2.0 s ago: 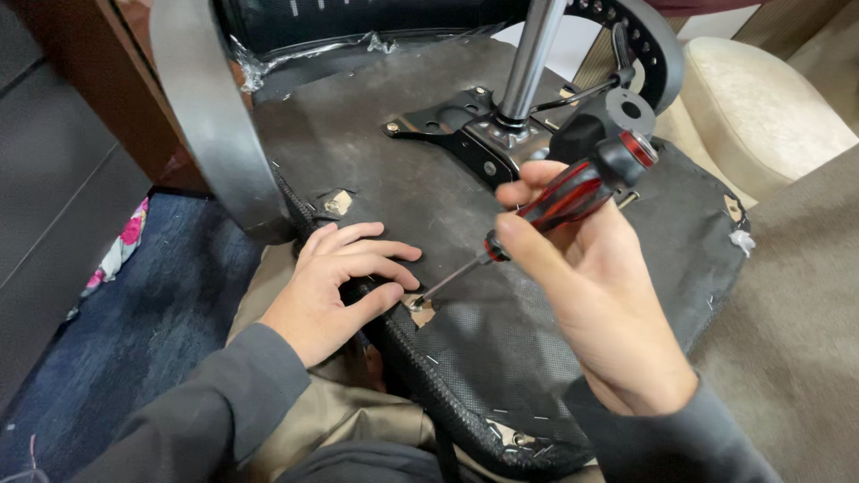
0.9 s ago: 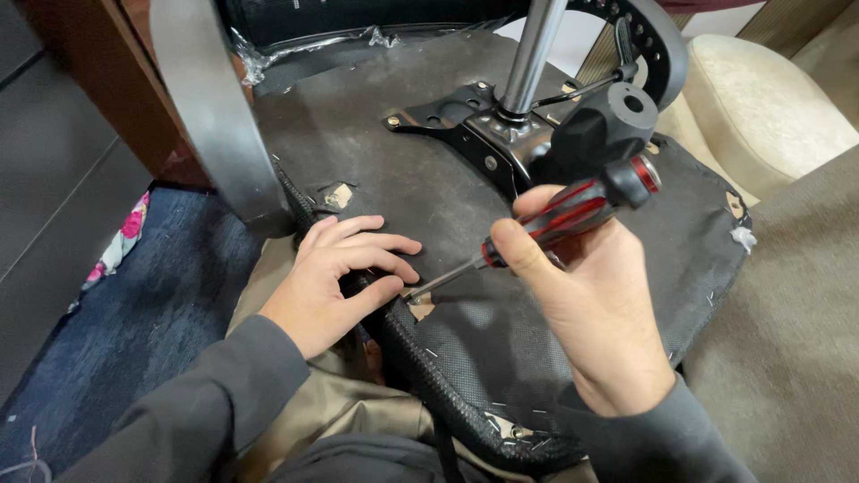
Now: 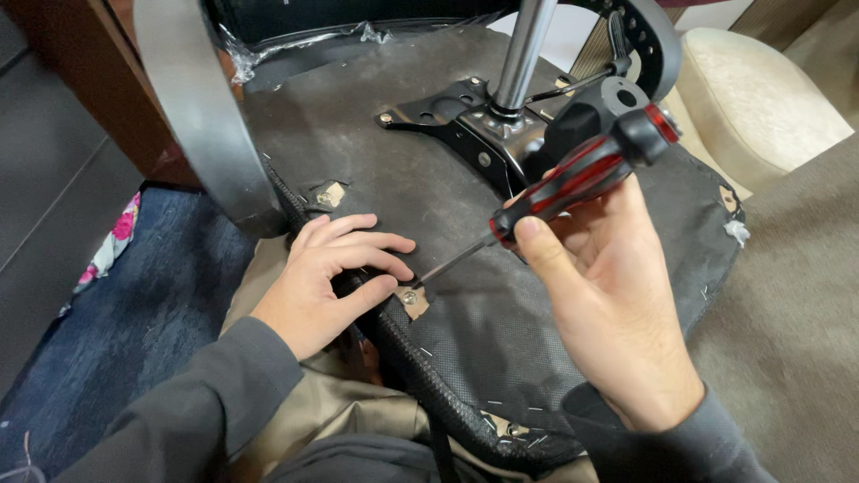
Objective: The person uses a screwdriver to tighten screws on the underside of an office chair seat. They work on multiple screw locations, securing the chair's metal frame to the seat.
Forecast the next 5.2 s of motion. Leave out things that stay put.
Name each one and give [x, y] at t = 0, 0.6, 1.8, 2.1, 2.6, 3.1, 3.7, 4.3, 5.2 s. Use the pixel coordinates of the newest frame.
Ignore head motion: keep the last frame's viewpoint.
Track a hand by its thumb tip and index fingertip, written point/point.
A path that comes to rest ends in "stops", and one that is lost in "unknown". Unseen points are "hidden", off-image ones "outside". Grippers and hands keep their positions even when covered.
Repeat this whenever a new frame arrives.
red and black screwdriver: [548, 200] [539, 207] [538, 218] [520, 196] [533, 211] [531, 206] [539, 213] [532, 212] [518, 221]
right hand: [527, 230]/[550, 171] [512, 238]/[536, 180] [499, 228]/[516, 187] [492, 230]/[508, 171] [490, 239]/[523, 201] [489, 234]/[528, 158] [496, 235]/[527, 209] [491, 245]/[510, 169] [464, 260]/[482, 207]

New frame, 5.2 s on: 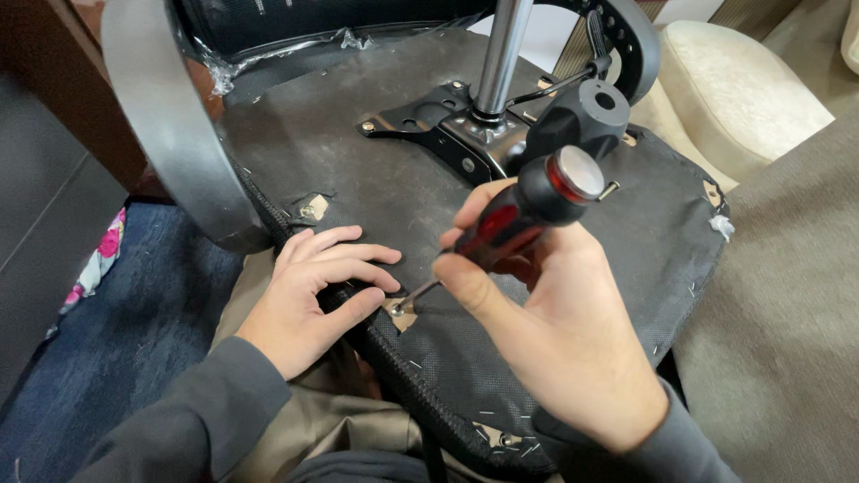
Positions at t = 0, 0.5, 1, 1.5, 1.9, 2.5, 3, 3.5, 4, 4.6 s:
red and black screwdriver: [494, 231] [509, 209] [499, 207] [486, 203] [485, 198] [493, 203] [482, 197] [487, 201] [506, 209] [497, 192]
right hand: [441, 272]/[457, 218] [462, 248]/[486, 193] [468, 241]/[479, 173] [445, 246]/[475, 198] [447, 237]/[462, 182] [432, 232]/[478, 196] [449, 238]/[459, 171] [452, 219]/[459, 182] [480, 209]/[491, 146] [466, 211]/[485, 151]

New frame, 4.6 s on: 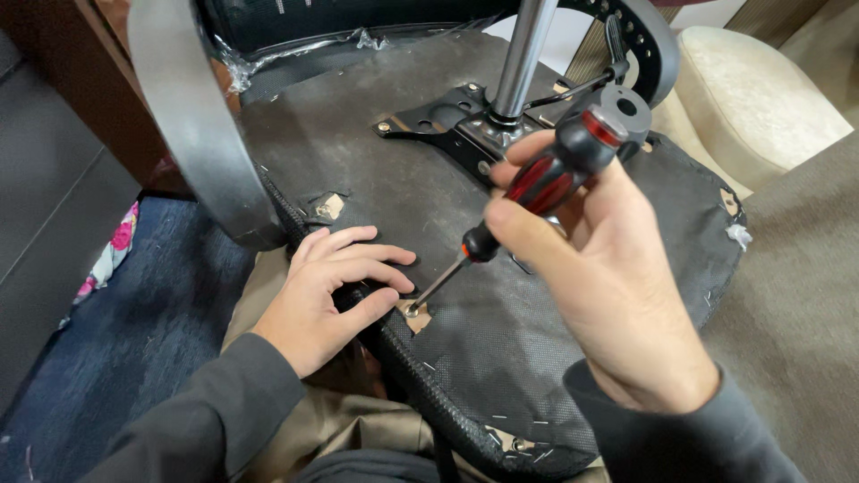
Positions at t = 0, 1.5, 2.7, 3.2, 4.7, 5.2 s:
red and black screwdriver: [523, 199] [521, 206] [528, 235] [523, 210] [487, 331] [488, 332]
left hand: [394, 301]/[402, 293] [394, 302]/[403, 294] [396, 303]/[403, 295] [396, 302]/[403, 297] [421, 322]/[394, 316] [429, 323]/[403, 299]
right hand: [493, 217]/[512, 158] [502, 206]/[513, 160] [479, 246]/[495, 203] [502, 239]/[517, 168] [458, 347]/[439, 295] [456, 347]/[439, 293]

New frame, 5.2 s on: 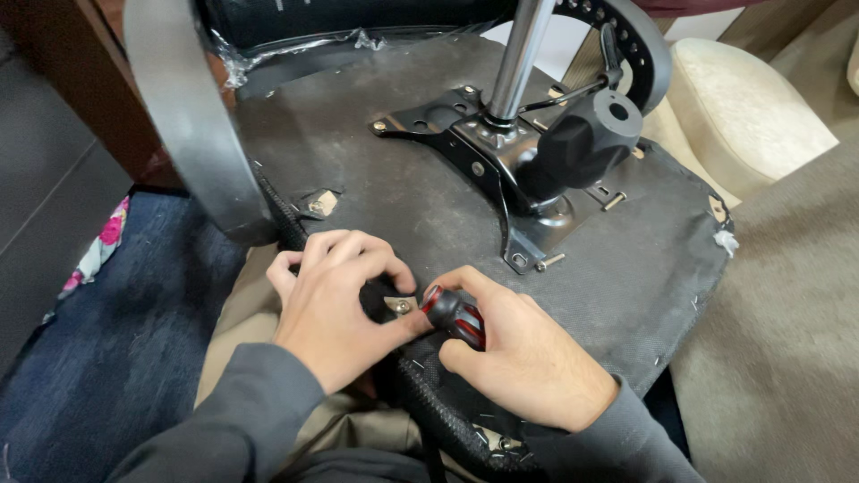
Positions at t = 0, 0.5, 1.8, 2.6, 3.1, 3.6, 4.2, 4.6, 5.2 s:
left hand: [423, 323]/[397, 298] [408, 331]/[407, 301] [412, 327]/[384, 308] [409, 329]/[413, 309] [412, 329]/[384, 315] [408, 337]/[411, 309] [416, 332]/[406, 296] [410, 335]/[411, 307] [418, 330]/[393, 301]

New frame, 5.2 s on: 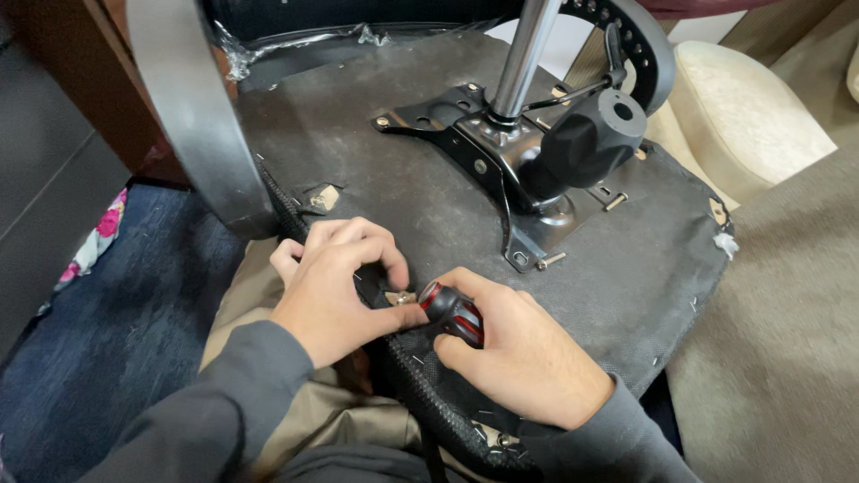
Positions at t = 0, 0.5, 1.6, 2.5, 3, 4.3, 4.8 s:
red and black screwdriver: [478, 330] [476, 332] [463, 307] [510, 308] stops
left hand: [416, 325]/[391, 295] [405, 328]/[409, 307] [398, 320]/[394, 295] [392, 315]/[396, 294] [379, 309]/[399, 261] stops
right hand: [443, 344]/[431, 300] [446, 347]/[433, 301] [407, 302]/[427, 286] [391, 305]/[410, 284] [399, 299]/[394, 286] [410, 307]/[395, 275] [404, 303]/[397, 293]

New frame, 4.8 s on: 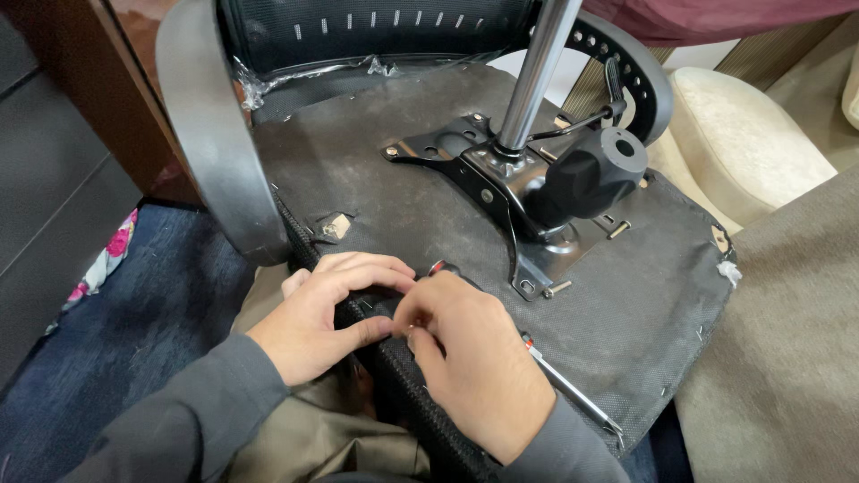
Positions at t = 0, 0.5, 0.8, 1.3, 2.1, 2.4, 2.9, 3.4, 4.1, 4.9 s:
left hand: [392, 332]/[409, 289] [384, 333]/[407, 288] [391, 334]/[413, 283] [388, 336]/[407, 285] [384, 336]/[409, 283] [386, 334]/[408, 288] [385, 336]/[408, 288] [403, 350]/[418, 320] [408, 346]/[409, 332] [411, 348]/[414, 325]
right hand: [410, 327]/[404, 317] [404, 332]/[413, 309] [404, 337]/[415, 317] [399, 342]/[405, 305] [402, 338]/[401, 302] [403, 328]/[399, 306] [404, 329]/[411, 310] [428, 329]/[423, 286] [432, 336]/[434, 303] [418, 337]/[407, 320]

